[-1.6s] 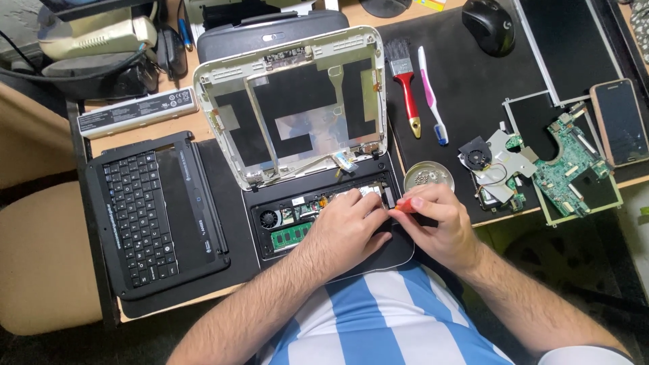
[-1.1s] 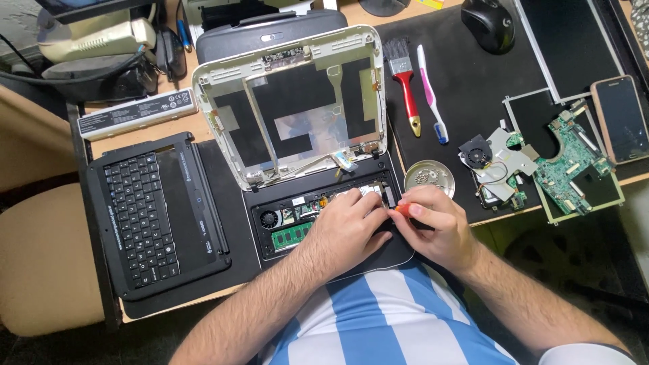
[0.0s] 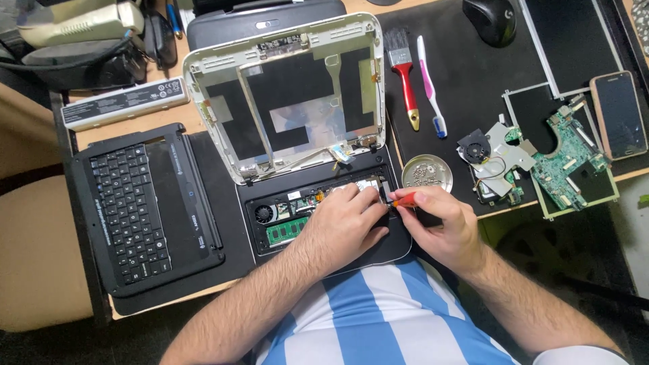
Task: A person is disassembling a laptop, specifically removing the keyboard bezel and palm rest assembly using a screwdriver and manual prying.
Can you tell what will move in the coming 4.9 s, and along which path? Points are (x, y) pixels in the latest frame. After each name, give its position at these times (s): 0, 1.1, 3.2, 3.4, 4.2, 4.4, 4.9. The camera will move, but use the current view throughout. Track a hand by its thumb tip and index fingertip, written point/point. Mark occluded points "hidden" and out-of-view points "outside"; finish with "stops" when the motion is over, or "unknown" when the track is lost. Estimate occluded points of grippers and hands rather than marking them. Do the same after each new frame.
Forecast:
orange-handled screwdriver: (405, 201) (435, 205) (389, 217) (396, 217) (430, 237) (425, 238) (428, 160)
left hand: (381, 229)/(379, 212) (366, 246)/(350, 254) unknown
right hand: (395, 203)/(412, 191) (414, 215)/(457, 185) (390, 231)/(406, 200) (406, 227)/(399, 201) (405, 249)/(427, 243) (406, 246)/(424, 243) (422, 173)/(430, 134)

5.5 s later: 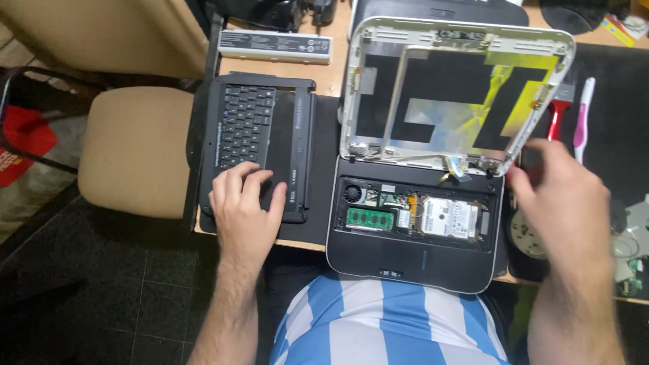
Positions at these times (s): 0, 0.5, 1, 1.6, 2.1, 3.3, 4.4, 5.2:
orange-handled screwdriver: (525, 193) (508, 181) stops
black screen bezel frame: (258, 147) (254, 156) (248, 152) (253, 119) (254, 123) (267, 146) stops
black laptop keyboard: (243, 137) (243, 137) (243, 137) (247, 138) (247, 136) (303, 164) (270, 136) (270, 136)
silver metal plate with cutout: hidden (253, 143) (253, 143) hidden hidden (325, 170) (445, 192) (410, 290)
left hand: (280, 185)/(269, 174) (297, 229)/(287, 218) (273, 226)/(265, 218) (273, 186)/(212, 146) (255, 191)/(192, 139) (304, 236)/(274, 164) (354, 232)/(347, 205) (339, 275)/(346, 276)
right hand: (514, 170)/(527, 148) (340, 256)/(325, 243) (287, 230)/(274, 218) (293, 224)/(266, 191) (298, 223)/(268, 193) (317, 209)/(306, 177) (413, 243)/(440, 211) (483, 301)/(494, 309)

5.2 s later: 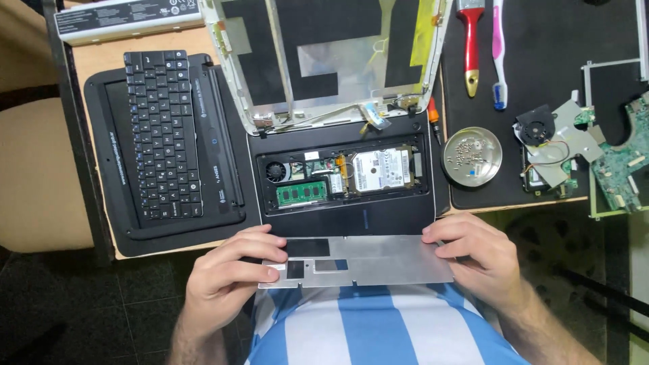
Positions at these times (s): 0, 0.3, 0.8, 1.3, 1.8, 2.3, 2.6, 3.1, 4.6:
silver metal plate with cutout: (355, 262) (333, 270) (339, 257) (335, 182) (326, 192) (344, 175) stops
left hand: (271, 275)/(277, 274) (254, 257)/(252, 259) (249, 253)/(253, 252) (258, 197)/(259, 183) (244, 198)/(247, 180) (274, 180)/(268, 157) (272, 178)/(266, 159) (302, 208)/(273, 162) (290, 203)/(259, 161)
right hand: (429, 250)/(440, 256) (444, 237)/(445, 230) (459, 238)/(454, 246) (411, 222)/(417, 211) (394, 209)/(386, 208) (412, 189)/(396, 183) (409, 193)/(395, 181) (397, 186)/(388, 168) (395, 208)/(393, 170)

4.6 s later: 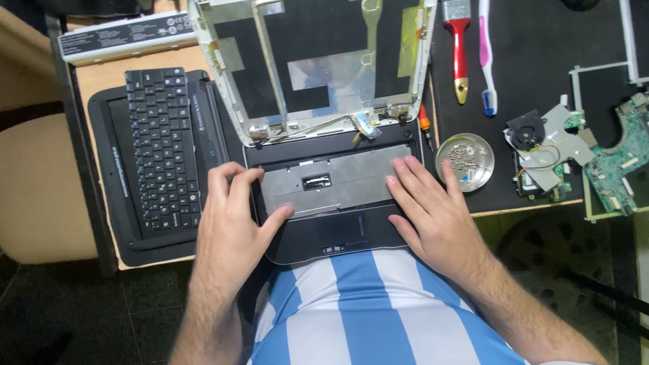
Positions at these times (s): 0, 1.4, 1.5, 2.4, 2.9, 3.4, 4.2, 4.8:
left hand: (288, 212)/(257, 172) (239, 186)/(250, 173) (247, 191)/(251, 174) (263, 211)/(268, 180) (262, 214)/(270, 180) (261, 210)/(263, 177) (309, 188)/(310, 175) (314, 189)/(313, 184)
right hand: (391, 215)/(387, 178) (340, 244)/(339, 192) (337, 250)/(323, 198) (335, 266)/(316, 197) (336, 261)/(322, 194) (333, 264)/(328, 192) (349, 225)/(349, 202) (352, 220)/(352, 201)

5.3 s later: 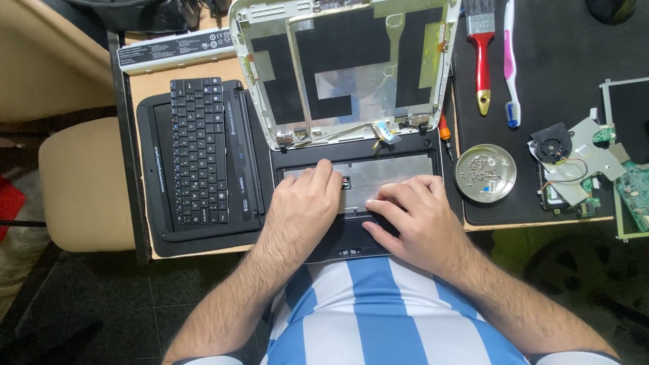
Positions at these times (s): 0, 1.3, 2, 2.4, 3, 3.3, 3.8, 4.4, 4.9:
black laptop keyboard: (200, 151) (196, 144) (234, 163) (375, 215) (363, 232) (360, 230) (362, 230) (357, 242) (350, 241)
left hand: (328, 192)/(329, 181) (224, 187)/(162, 167) (247, 231)/(182, 205) (327, 239)/(297, 212) (302, 244)/(298, 254) (328, 264)/(314, 252) (343, 236)/(341, 225) (338, 210)/(336, 203) (334, 197)/(332, 192)
right hand: (368, 224)/(368, 206) (376, 218)/(387, 226) (396, 222)/(386, 180) (428, 216)/(427, 193) (427, 250)/(417, 242) (404, 256)/(402, 232) (381, 231)/(372, 213) (377, 219)/(368, 211) (358, 227)/(350, 210)

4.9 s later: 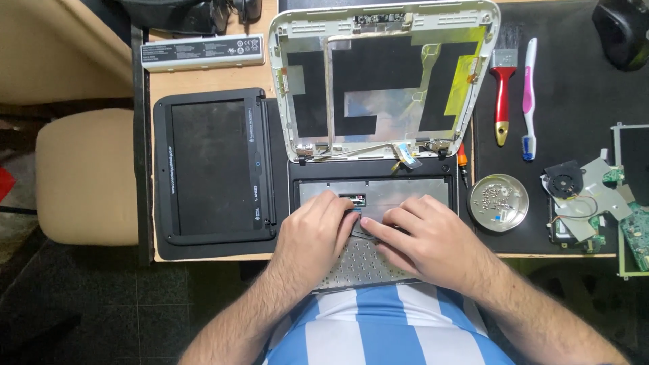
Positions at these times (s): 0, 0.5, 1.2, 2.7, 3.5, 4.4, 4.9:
black laptop keyboard: (365, 259) (361, 253) (361, 254) (361, 248) stops
left hand: (352, 213)/(350, 207) (348, 206)/(345, 202) (347, 207)/(344, 205) (357, 231)/(347, 205) stops
right hand: (375, 245)/(367, 227) (376, 237)/(363, 219) (383, 238)/(366, 219) (377, 226)/(355, 205) (358, 220)/(355, 206) (354, 213)/(350, 201) (353, 208)/(352, 201)

